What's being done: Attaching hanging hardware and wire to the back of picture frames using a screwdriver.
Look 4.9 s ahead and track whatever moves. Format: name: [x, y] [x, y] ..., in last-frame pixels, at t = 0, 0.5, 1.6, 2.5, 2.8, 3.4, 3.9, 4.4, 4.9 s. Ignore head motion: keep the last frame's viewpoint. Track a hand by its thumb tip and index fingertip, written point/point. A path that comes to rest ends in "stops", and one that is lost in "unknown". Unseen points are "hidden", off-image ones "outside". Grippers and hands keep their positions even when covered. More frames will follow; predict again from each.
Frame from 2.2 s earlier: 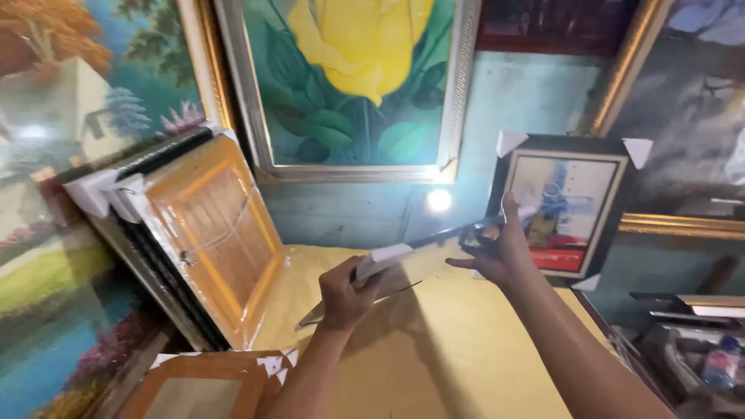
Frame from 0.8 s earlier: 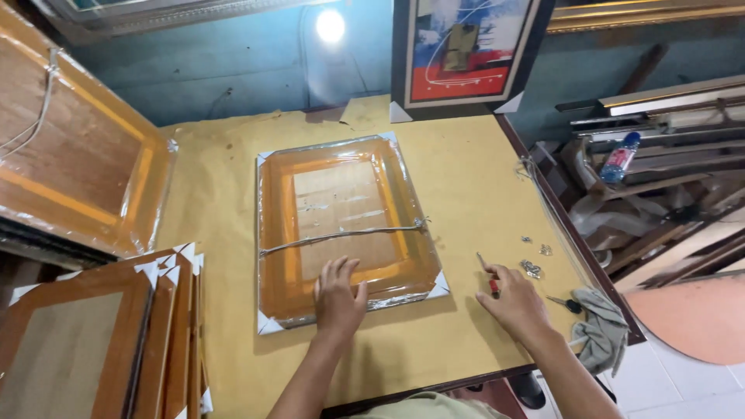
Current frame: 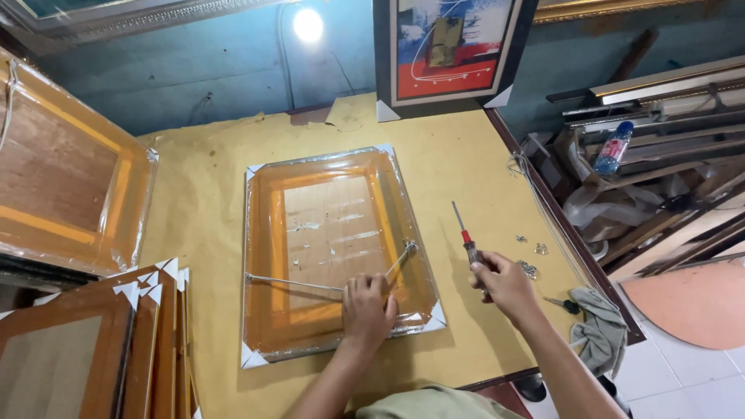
screwdriver with clear and red handle: [469, 244] [450, 253] [442, 223] [433, 230] [436, 227] [431, 232] [426, 234] stops
left hand: [393, 301]/[384, 284] [415, 280]/[410, 244] [421, 282]/[414, 261] stops
right hand: [473, 267]/[476, 257] [471, 260]/[467, 254] [455, 208]/[467, 203] [426, 225]/[428, 220] [432, 222]/[435, 219] [416, 219]/[432, 210] [430, 230]/[434, 223] [417, 221]/[439, 209] [431, 237]/[422, 233]

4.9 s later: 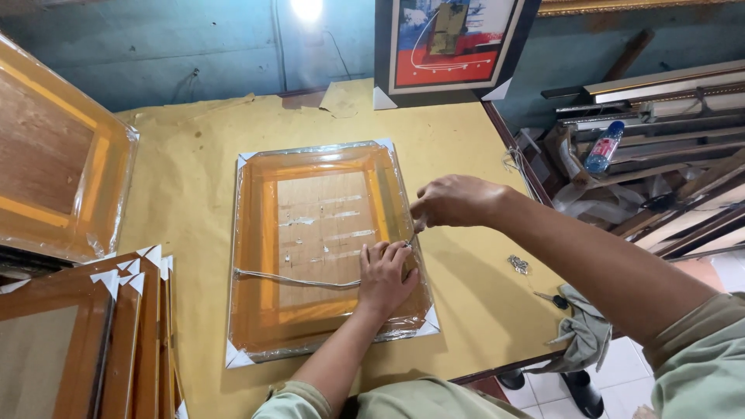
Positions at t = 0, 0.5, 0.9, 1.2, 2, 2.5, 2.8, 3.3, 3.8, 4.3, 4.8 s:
right hand: [427, 227]/[419, 223] [432, 220]/[434, 217] [428, 218]/[424, 225] [420, 219]/[433, 221] [424, 213]/[435, 209] [430, 218]/[402, 223] [416, 203]/[427, 197] [438, 213]/[407, 224] [427, 221]/[420, 196] [420, 200]/[445, 205] [433, 233]/[391, 200]

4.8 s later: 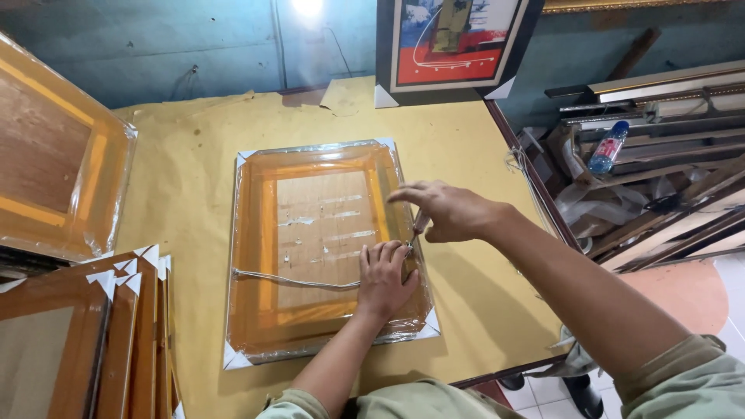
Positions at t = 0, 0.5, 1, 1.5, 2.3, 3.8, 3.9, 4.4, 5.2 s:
screwdriver with clear and red handle: [419, 225] [424, 226] [422, 223] [421, 222] [420, 227] [423, 271] stops
small metal hanger: hidden hidden hidden hidden hidden [405, 243] [405, 242] [409, 244] [420, 239]
right hand: [435, 235]/[392, 201] [444, 213]/[429, 216] [421, 199]/[432, 204] [427, 236]/[397, 189] [409, 221]/[442, 203] [409, 241]/[413, 239] [410, 245]/[408, 233] [411, 244]/[418, 243] [543, 228]/[543, 234]

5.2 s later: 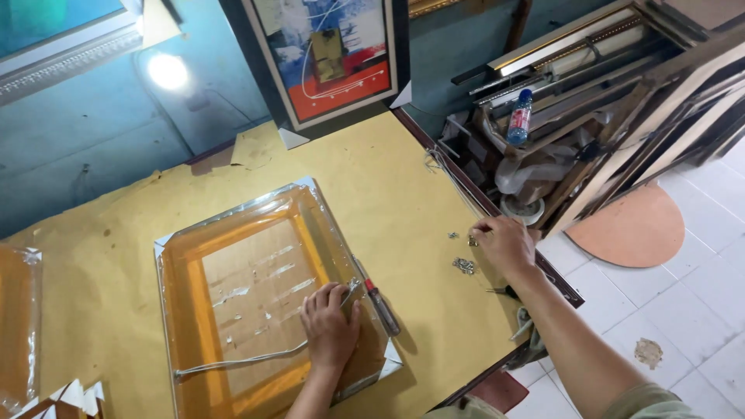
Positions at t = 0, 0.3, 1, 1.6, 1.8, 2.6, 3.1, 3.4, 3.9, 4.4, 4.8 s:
screwdriver with clear and red handle: [375, 297] [375, 297] [375, 292] [337, 296] [294, 320] [235, 342] [231, 347] [216, 350] [185, 363] [180, 360] [181, 351]
white hanging cord: [274, 355] [278, 350] [297, 345] stops
left hand: [356, 304]/[348, 291] [359, 299]/[351, 286] [240, 362]/[207, 357] [241, 403]/[189, 391] [235, 390]/[195, 371] [221, 410]/[203, 387] [222, 411]/[204, 387] [224, 411]/[203, 388] [221, 413]/[198, 391] stops
right hand: [471, 229]/[474, 233] [463, 227]/[460, 229] [373, 318]/[401, 306] [336, 330]/[348, 324] [290, 350]/[304, 349] [214, 364]/[230, 350] [205, 366]/[228, 353] [173, 367]/[216, 353] [153, 388]/[140, 387] [138, 380]/[120, 367] [154, 376]/[95, 368]

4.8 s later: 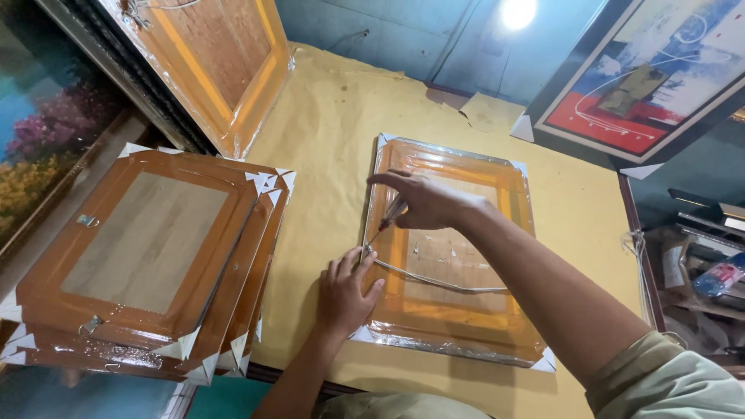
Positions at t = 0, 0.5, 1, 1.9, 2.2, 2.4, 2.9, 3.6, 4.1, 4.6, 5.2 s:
screwdriver with clear and red handle: [388, 218] [390, 219] [396, 221] [400, 220] [391, 222] [385, 224] [388, 218] [392, 221] [397, 220] [422, 230] [430, 250]
white hanging cord: [449, 286] [449, 286] [449, 286] [449, 286] [449, 286] [449, 286] [449, 286] [449, 286] [449, 286] [449, 286] [426, 279]
left hand: [380, 282]/[375, 254] [379, 282]/[374, 253] [381, 281]/[375, 253] [379, 283]/[374, 255] [381, 282]/[376, 254] [381, 280]/[376, 255] [379, 282]/[373, 254] [380, 282]/[375, 254] [380, 281]/[374, 254] [363, 252]/[362, 238] [367, 243]/[373, 247]
right hand: [398, 222]/[367, 183] [403, 216]/[397, 199] [390, 199]/[413, 208] [404, 193]/[407, 193] [404, 221]/[397, 210] [401, 216]/[371, 227] [392, 205]/[389, 190] [393, 203]/[391, 192] [405, 236]/[384, 179] [439, 230]/[441, 232] [451, 256]/[443, 256]

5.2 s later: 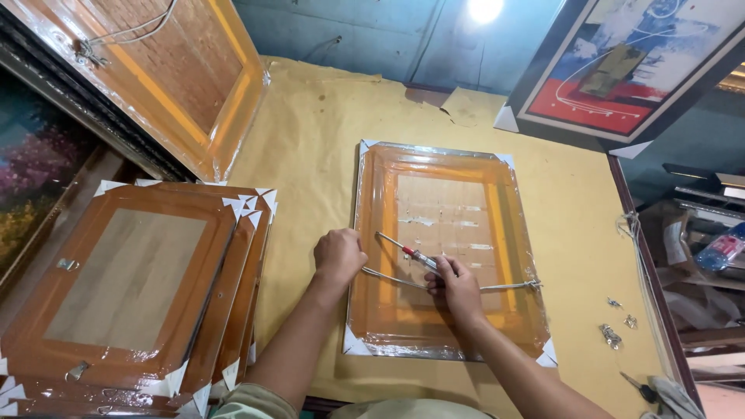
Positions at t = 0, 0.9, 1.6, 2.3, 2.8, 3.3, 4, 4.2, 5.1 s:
screwdriver with clear and red handle: [417, 255] [419, 253] [502, 241] [697, 349] [731, 349] [735, 345] [686, 323] [624, 303] [587, 284]
white hanging cord: [417, 284] [422, 278] [432, 282] [432, 282] [432, 282] [432, 282] [432, 282] [421, 278] [407, 273]
small metal hanger: [534, 284] [534, 284] [534, 284] [534, 284] [534, 284] [534, 284] [534, 284] [534, 284] [502, 280]
left hand: [352, 254]/[360, 257] [350, 245]/[353, 241] [342, 271]/[346, 270] [582, 310]/[586, 312] [649, 303]/[651, 300] [650, 308]/[648, 306] [597, 267]/[598, 263] [530, 285]/[530, 276] [503, 277]/[503, 277]
right hand: [438, 259]/[431, 259] [443, 258]/[435, 258] [512, 262]/[498, 256] [692, 366]/[696, 356] [725, 370]/[712, 355] [731, 366]/[716, 350] [684, 342]/[669, 332] [622, 316]/[613, 312] [530, 305]/[534, 282]

